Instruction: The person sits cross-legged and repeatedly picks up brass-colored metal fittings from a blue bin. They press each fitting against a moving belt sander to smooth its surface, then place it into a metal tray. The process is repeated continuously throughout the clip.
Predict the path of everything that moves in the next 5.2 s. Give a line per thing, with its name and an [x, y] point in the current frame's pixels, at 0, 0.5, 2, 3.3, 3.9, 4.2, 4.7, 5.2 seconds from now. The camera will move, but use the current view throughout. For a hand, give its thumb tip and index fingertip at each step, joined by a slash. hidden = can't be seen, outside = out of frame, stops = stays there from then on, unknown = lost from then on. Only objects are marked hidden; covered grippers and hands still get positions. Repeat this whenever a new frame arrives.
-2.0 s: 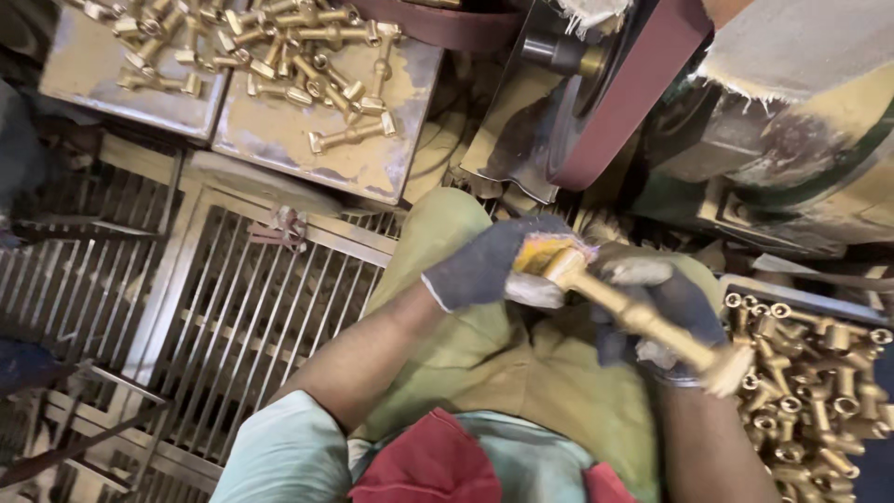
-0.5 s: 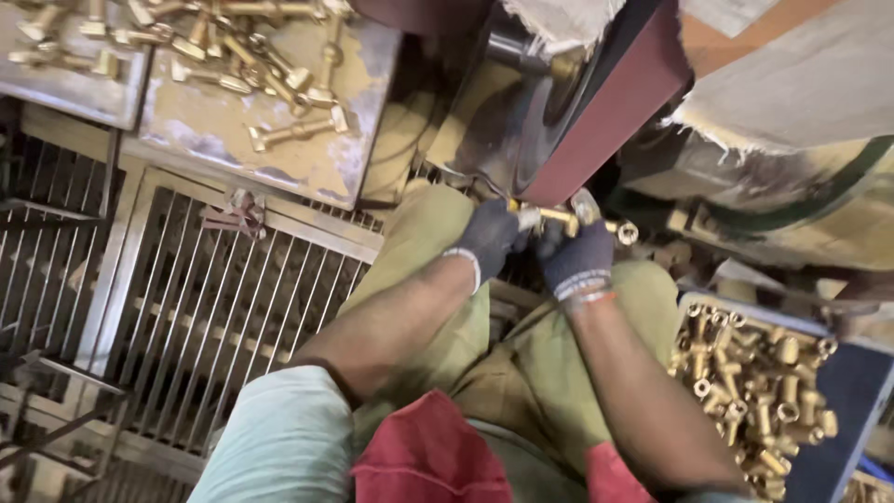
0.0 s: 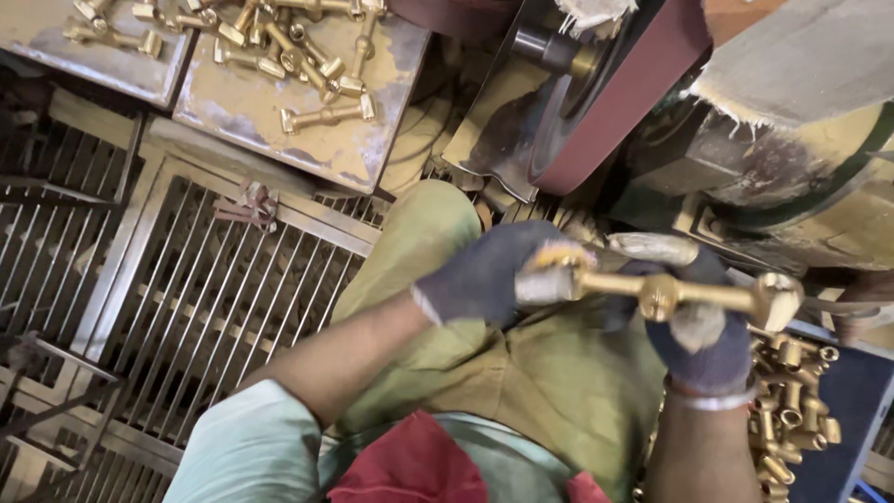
brass pipe fitting: [659, 293] [585, 208] [565, 312] [649, 310] [587, 206] [589, 212] [586, 213] [673, 332]
small yellow pad: [555, 257] [519, 206] [495, 270] [552, 266] [521, 206] [521, 201] [520, 193] [563, 288]
left hand: [570, 279]/[576, 252] [543, 216]/[543, 218] [507, 295]/[526, 276] [572, 308]/[584, 257] [545, 217]/[546, 219] [546, 212]/[544, 214] [544, 206]/[547, 207] [568, 335]/[579, 266]
right hand: [673, 284]/[633, 258] [601, 181]/[582, 193] [573, 333]/[543, 290] [655, 300]/[629, 273] [610, 176]/[580, 196] [599, 182]/[580, 200] [610, 192]/[579, 197] [710, 339]/[630, 307]

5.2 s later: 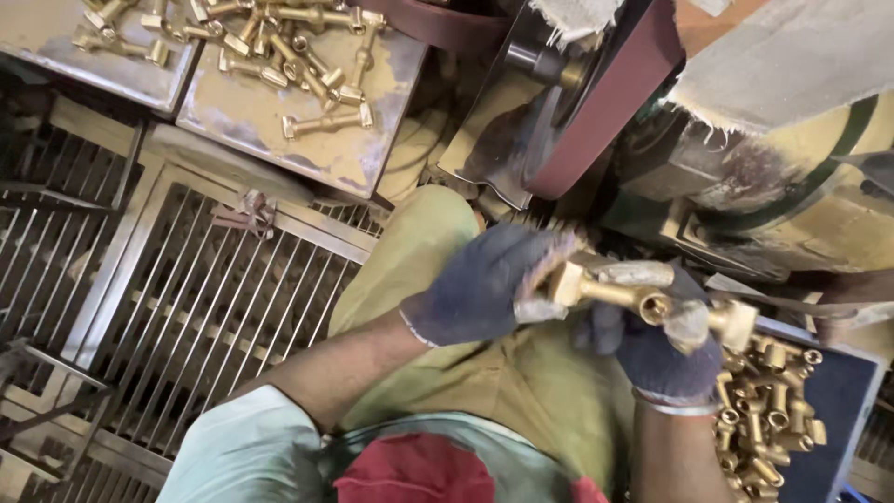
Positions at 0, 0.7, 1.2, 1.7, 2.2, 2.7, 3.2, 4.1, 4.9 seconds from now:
brass pipe fitting: [651, 303] [578, 199] [574, 205] [584, 214] [557, 258] hidden hidden hidden hidden
small yellow pad: [549, 265] [514, 199] [512, 193] [510, 188] [488, 220] [284, 203] [661, 297] hidden hidden
left hand: [553, 312]/[564, 243] [537, 211]/[538, 211] [537, 204]/[539, 206] [535, 221]/[543, 200] [498, 231]/[509, 232] [263, 183]/[295, 173] [668, 325]/[689, 311] [874, 249]/outside [879, 285]/outside
right hand: [684, 305]/[611, 281] [585, 168]/[565, 188] [585, 176]/[568, 190] [572, 211]/[569, 204] [556, 289]/[550, 271] [709, 291]/[729, 277] [728, 404]/[772, 379] [728, 394]/[773, 377] [710, 394]/[744, 379]

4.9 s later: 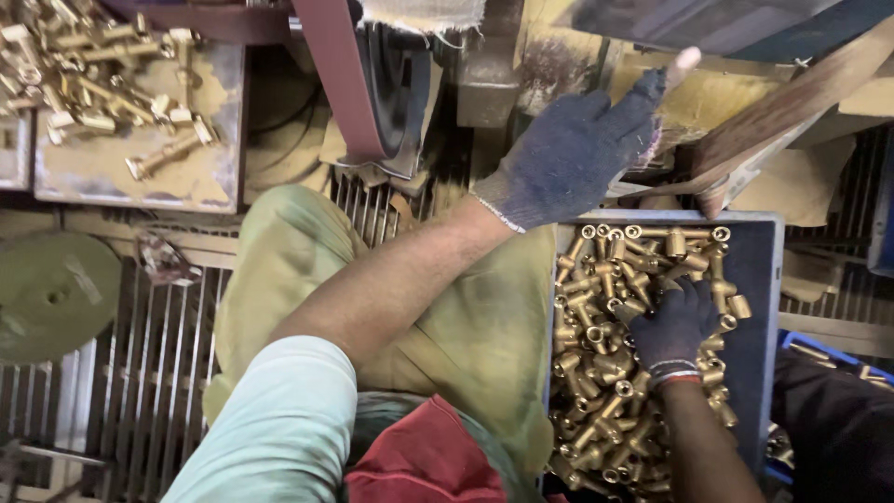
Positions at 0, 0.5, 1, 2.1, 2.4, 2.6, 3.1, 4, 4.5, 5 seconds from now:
left hand: [646, 142]/[665, 71] [645, 142]/[667, 77] [658, 145]/[680, 84] [675, 129]/[692, 49] [615, 126]/[656, 96] [616, 127]/[656, 93] [651, 132]/[675, 85] [675, 156]/[699, 79] [496, 290]/[502, 275] [440, 296]/[447, 286]

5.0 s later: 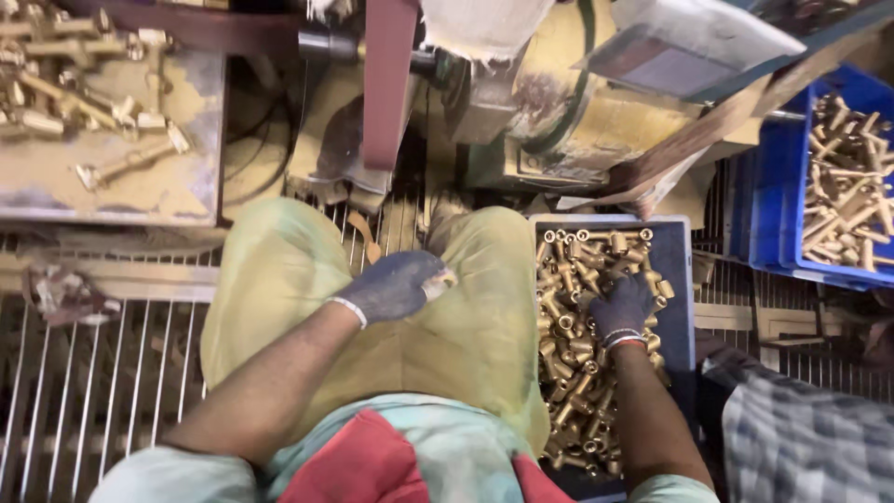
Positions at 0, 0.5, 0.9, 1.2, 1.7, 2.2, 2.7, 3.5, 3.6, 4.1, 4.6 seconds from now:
brass pipe fitting: hidden hidden hidden hidden hidden hidden hidden hidden hidden [535, 365] [506, 335]
small yellow pad: hidden [430, 257] [430, 260] [427, 262] [422, 259] [423, 253] [381, 240] [456, 248] [459, 287] [408, 204] [411, 234]
left hand: [442, 285]/[445, 277] [429, 270]/[438, 263] [426, 268]/[435, 261] [423, 273]/[430, 265] [420, 270]/[426, 262] [423, 267]/[434, 257] [367, 205]/[395, 206] [423, 195]/[479, 214] [414, 224]/[482, 260] [420, 226]/[443, 198] [416, 249]/[431, 229]
right hand: [591, 299]/[604, 277] [574, 307]/[589, 303] [565, 312]/[580, 312] [546, 324]/[560, 321] [689, 320]/[677, 322] [666, 309]/[686, 303] [607, 283]/[646, 268] [464, 334]/[454, 295] [449, 371]/[446, 343] [518, 377]/[515, 282] [475, 370]/[491, 300]

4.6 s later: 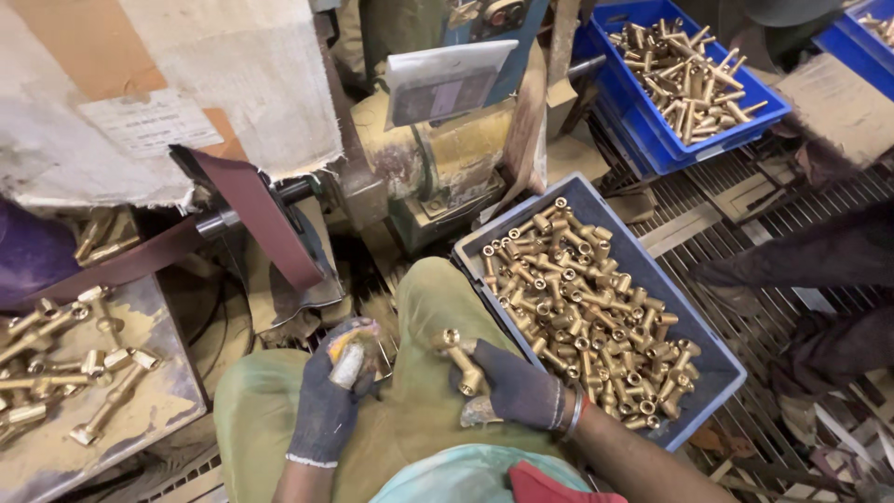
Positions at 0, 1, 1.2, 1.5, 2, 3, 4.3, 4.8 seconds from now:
brass pipe fitting: [469, 377] [328, 336] [325, 333] [329, 337] [321, 332] [317, 328] [364, 306] [323, 342]
small yellow pad: [349, 340] [285, 329] [295, 317] [306, 315] [290, 316] hidden [327, 291] [293, 319]
left hand: [359, 350]/[366, 325] [295, 332]/[291, 308] [305, 316]/[306, 304] [317, 313]/[321, 306] [304, 312]/[308, 305] [303, 308]/[311, 308] [342, 300]/[333, 290] [309, 317]/[316, 309]
right hand: [457, 425]/[442, 355] [334, 350]/[337, 333] [319, 357]/[310, 328] [323, 349]/[298, 327] [321, 343]/[297, 331] [299, 344]/[298, 344] unknown

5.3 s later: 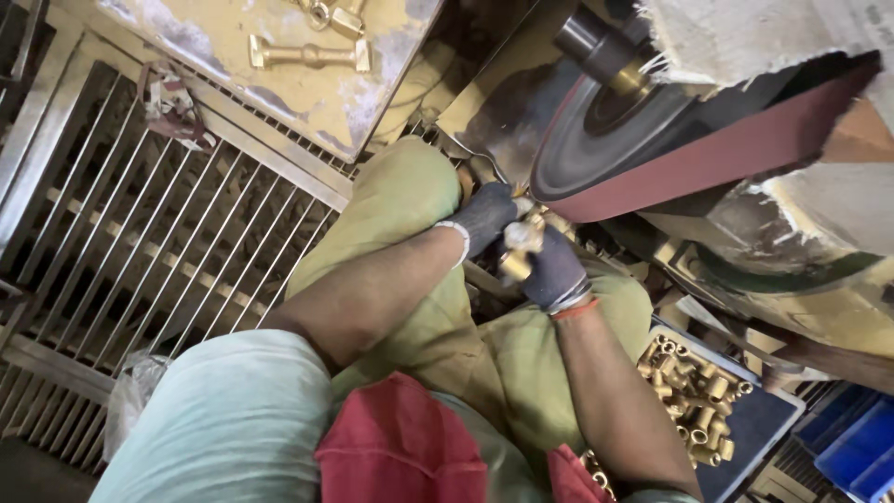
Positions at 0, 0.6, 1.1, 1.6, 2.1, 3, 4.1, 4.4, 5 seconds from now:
brass pipe fitting: [531, 232] [523, 240] [537, 279] [550, 233] [522, 236] [529, 227] [518, 238] [528, 228] [531, 223]
small yellow pad: [529, 190] [528, 188] [545, 214] [557, 200] [529, 184] [538, 187] [522, 185] [527, 186] [539, 188]
left hand: [530, 202]/[528, 206] [536, 205]/[540, 208] [557, 253]/[574, 233] [572, 227]/[585, 203] [541, 200]/[545, 197] [547, 206]/[547, 195] [535, 199]/[536, 197] [535, 191]/[531, 201] [534, 196]/[532, 203]
right hand: [512, 238]/[504, 232] [500, 251]/[503, 229] [509, 315]/[499, 261] [526, 233]/[534, 210] [504, 244]/[502, 213] [512, 235]/[516, 207] [500, 258]/[499, 220] [513, 231]/[508, 230] [503, 251]/[504, 233]

